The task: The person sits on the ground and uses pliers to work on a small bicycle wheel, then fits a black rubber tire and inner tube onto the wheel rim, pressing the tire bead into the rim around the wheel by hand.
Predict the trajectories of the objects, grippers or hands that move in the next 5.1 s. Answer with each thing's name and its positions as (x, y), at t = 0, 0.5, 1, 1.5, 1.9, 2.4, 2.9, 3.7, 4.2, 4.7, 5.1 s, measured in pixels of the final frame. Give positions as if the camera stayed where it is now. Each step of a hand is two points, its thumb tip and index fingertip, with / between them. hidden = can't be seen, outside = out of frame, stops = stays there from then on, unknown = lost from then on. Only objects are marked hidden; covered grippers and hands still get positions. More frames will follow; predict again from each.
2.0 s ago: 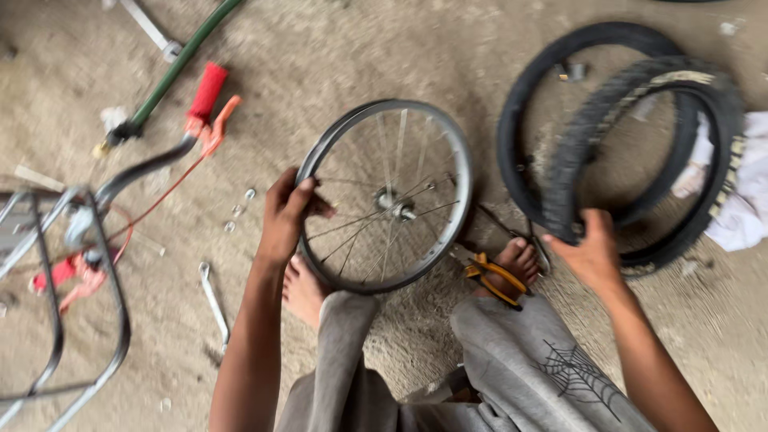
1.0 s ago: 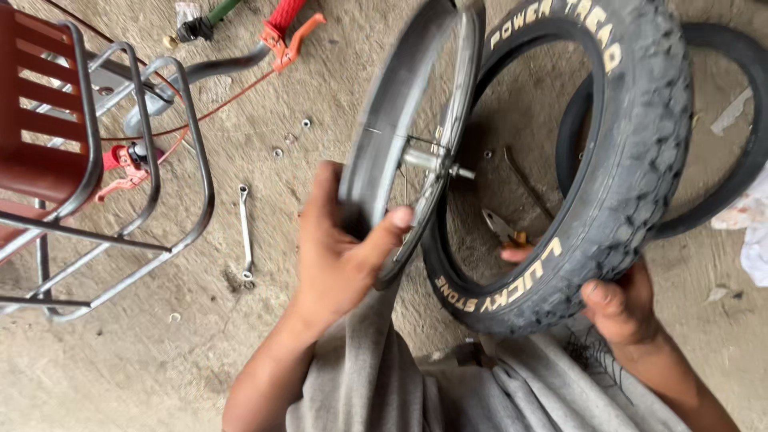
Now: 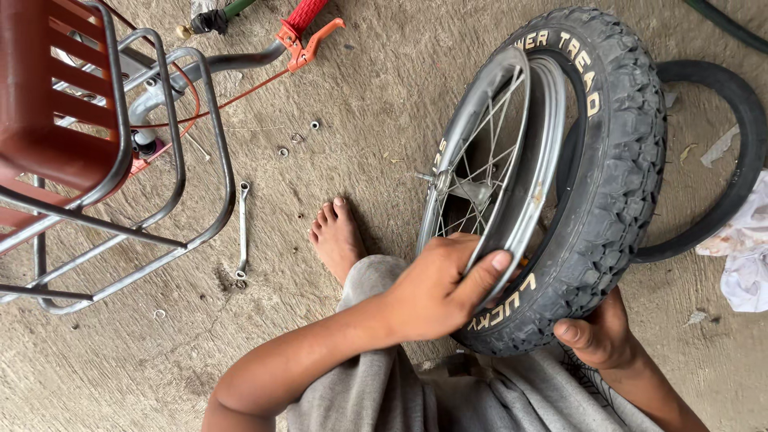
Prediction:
spoked metal wheel rim: (486, 186) (475, 201) (482, 196) (480, 194) (474, 192) (477, 188) (475, 205) (493, 200) (486, 191) (480, 135) (481, 136)
black knobby tire with white lettering: (618, 186) (608, 189) (631, 177) (642, 175) (640, 170) (667, 172) (653, 185) (651, 194) (644, 190) (619, 143) (633, 114)
left hand: (505, 257)/(494, 278) (510, 274)/(489, 298) (527, 270)/(514, 288) (526, 258)/(516, 280) (529, 245)/(515, 271) (548, 246)/(540, 260) (552, 252)/(544, 269) (588, 254)/(582, 222) (571, 215)/(582, 209) (542, 51)/(558, 67) (529, 214)/(511, 173)
right hand: (561, 329)/(557, 241) (562, 333)/(558, 244) (579, 322)/(578, 243) (590, 324)/(586, 252) (584, 321)/(569, 260) (588, 345)/(577, 286) (568, 347)/(559, 308) (602, 291)/(596, 249) (607, 279)/(615, 215) (582, 239)/(572, 198) (580, 235)/(574, 204)

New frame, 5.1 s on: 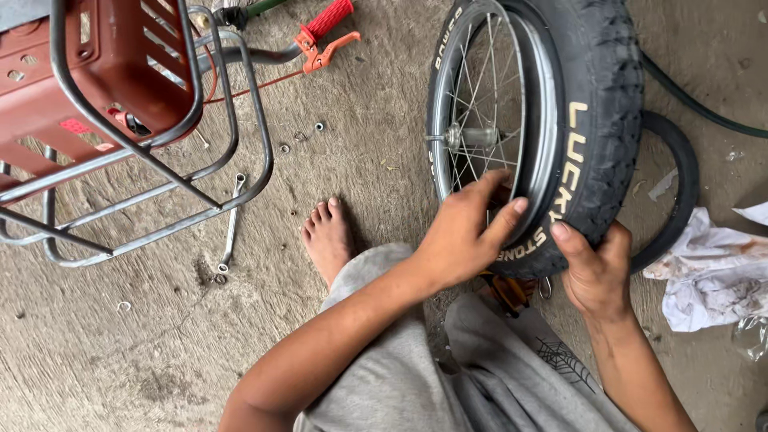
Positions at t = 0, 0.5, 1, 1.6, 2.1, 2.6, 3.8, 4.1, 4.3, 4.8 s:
spoked metal wheel rim: (490, 136) (499, 128) (512, 125) (507, 134) (510, 133) (507, 129) (546, 131) (539, 141) (511, 158) (409, 137)
black knobby tire with white lettering: (602, 132) (624, 134) (651, 130) (649, 133) (648, 133) (631, 126) (676, 172) (677, 162) (559, 160) (503, 145)
black rubber inner tube: (686, 168) (686, 168) (686, 168) (686, 168) (686, 168) (686, 168) (686, 168) (686, 168) (686, 168) (645, 115)
left hand: (526, 199)/(510, 169) (542, 208)/(541, 184) (547, 186)/(535, 174) (541, 181)/(533, 161) (536, 178)/(527, 164) (544, 175)/(539, 153) (550, 268)/(529, 226) (554, 286)/(529, 232) (500, 231)/(502, 224) (294, 96)/(345, 119)
right hand: (559, 226)/(554, 203) (573, 218)/(567, 205) (553, 219)/(555, 210) (548, 223)/(555, 215) (553, 227)/(568, 201) (527, 222)/(541, 200) (677, 211)/(646, 172) (694, 219)/(644, 162) (626, 213)/(623, 170) (538, 236)/(570, 215)

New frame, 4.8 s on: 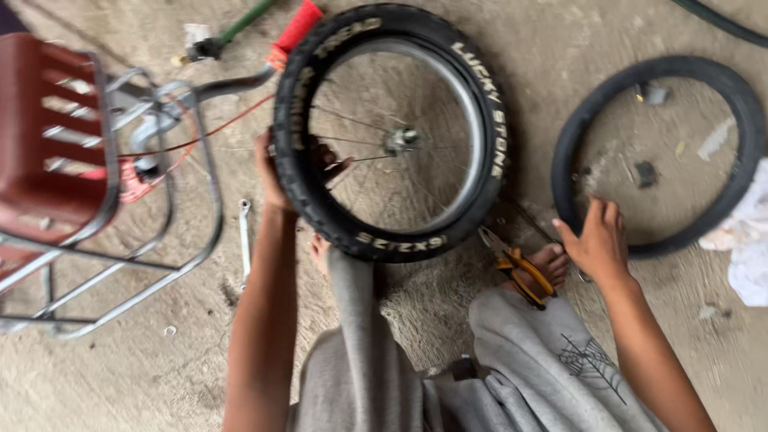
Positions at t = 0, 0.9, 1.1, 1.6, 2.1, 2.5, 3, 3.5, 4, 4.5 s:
black rubber inner tube: (666, 67) (629, 105) (614, 113) (549, 154) (594, 132) (611, 137) (570, 140) (527, 144) stops
thin metal tool with loop handle: (574, 263) (574, 263) (574, 263) (574, 263) (549, 219) (537, 233) (514, 259) (509, 277) stops
left hand: (260, 126)/(316, 138) (462, 175)/(442, 149) (493, 199)/(460, 153) (450, 188)/(430, 185) (443, 194)/(440, 199) (467, 245)/(463, 227) (486, 243)/(472, 202) (475, 242)/(450, 208) (477, 245)/(452, 215) (479, 247)/(454, 216)
right hand: (555, 222)/(590, 194) (529, 285)/(541, 268) (531, 326)/(529, 318) (644, 286)/(596, 267) (550, 223)/(565, 215) (688, 222)/(697, 216) (531, 291)/(524, 258) (524, 287)/(511, 261) stops

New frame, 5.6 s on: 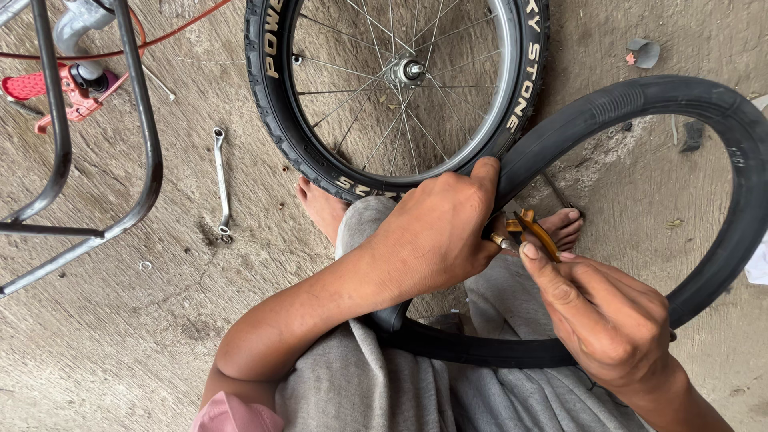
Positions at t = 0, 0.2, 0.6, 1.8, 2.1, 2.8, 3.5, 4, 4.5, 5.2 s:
black knobby tire with white lettering: (532, 66) (532, 66) (532, 66) (532, 66) (532, 66) (532, 66) (532, 66) (532, 66) (528, 36) (530, 39)
black rubber inner tube: (618, 102) (615, 102) (605, 98) (538, 106) (537, 56) (523, 18) (481, 36) (511, 63) (617, 85) (652, 111)
thin metal tool with loop handle: (517, 248) (516, 248) (514, 245) (510, 242) (649, 170) (623, 212) stops
left hand: (504, 239)/(478, 195) (498, 239)/(478, 196) (500, 237)/(478, 195) (490, 228)/(473, 192) (470, 156)/(461, 114) (418, 111)/(389, 78) (416, 96)/(389, 59) (452, 184)/(465, 110) (326, 143)/(238, 94) (305, 21)/outside
right hand: (543, 266)/(528, 243) (544, 267)/(527, 243) (544, 267)/(525, 239) (538, 268)/(522, 242) (634, 178)/(659, 145) (571, 142)/(594, 137) (549, 199)/(574, 180) (517, 134)/(566, 58) (659, 157)/(718, 125) (684, 183)/(713, 156)

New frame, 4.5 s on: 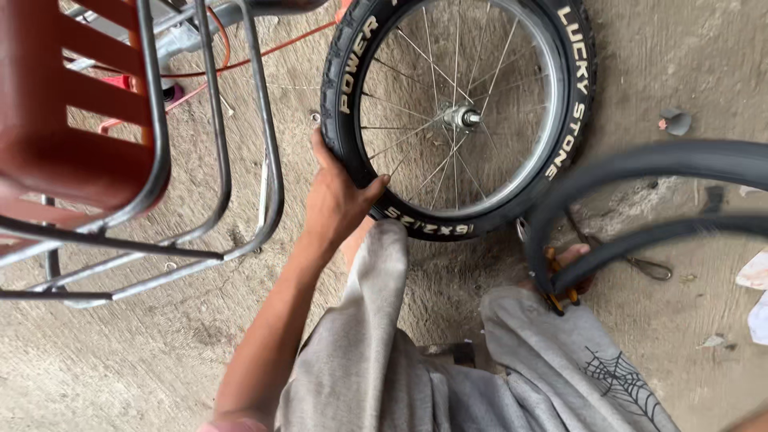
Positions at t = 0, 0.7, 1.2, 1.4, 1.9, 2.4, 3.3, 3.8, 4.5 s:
spoked metal wheel rim: (458, 116) (456, 118) (510, 155) (517, 135) (517, 128) (509, 142) (509, 144) (522, 131) (522, 131)
black knobby tire with white lettering: (576, 102) (579, 96) (633, 132) (640, 101) (645, 92) (639, 35) (662, 54) (657, 91) (657, 91)
black rubber inner tube: (660, 158) (692, 187) (683, 293) (690, 236) (697, 242) (587, 108) (531, 96) (538, 89) (540, 71)
left hand: (381, 177)/(306, 125) (378, 68)/(350, 13) (470, 69)/(459, 44) outside (456, 59)/outside (447, 73)/outside (419, 101)/(414, 9) (498, 120)/(503, 48) (496, 102)/(515, 12)
right hand: (695, 228)/(752, 208) (721, 257)/(746, 235) (752, 263)/(744, 241) outside/(750, 228) outside/(738, 174) (666, 102)/(656, 95) (567, 131)/(592, 70) (558, 115)/(600, 42) (547, 74)/(594, 2)

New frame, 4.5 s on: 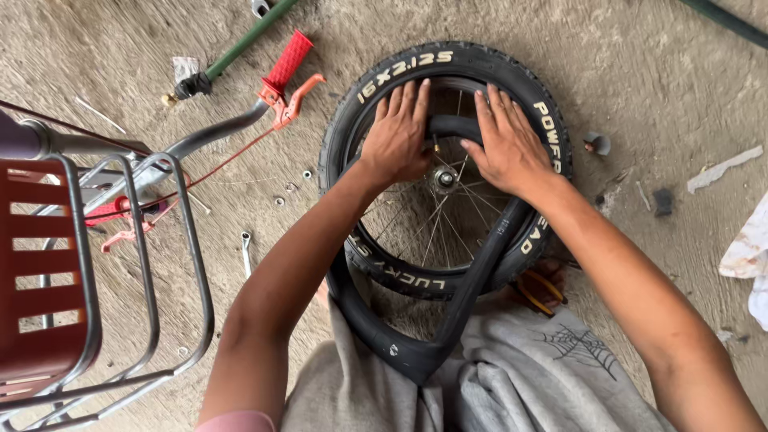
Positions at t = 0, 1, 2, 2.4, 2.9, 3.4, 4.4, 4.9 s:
spoked metal wheel rim: (444, 178) (444, 178) (444, 178) (448, 167) (460, 164) (441, 165) (455, 169) (455, 170)
black knobby tire with white lettering: (548, 130) (548, 130) (550, 122) (551, 119) (563, 116) (549, 123) (567, 128) (569, 126)
black rubber inner tube: (451, 126) (457, 85) (484, 255) (479, 252) (504, 282) (476, 253) (500, 262) (502, 258)
left hand: (428, 154)/(421, 80) (432, 100)/(433, 55) (440, 79)/(434, 67) (449, 55)/(440, 50) (437, 44)/(431, 36) (444, 69)/(478, 31) (456, 75)/(472, 47) (457, 71)/(483, 33)
right hand: (449, 133)/(471, 68) (457, 68)/(464, 47) (437, 113)/(432, 41) (460, 86)/(447, 7) (456, 107)/outside (477, 103)/(468, 12) (497, 82)/(465, 7) (499, 99)/(453, 17)

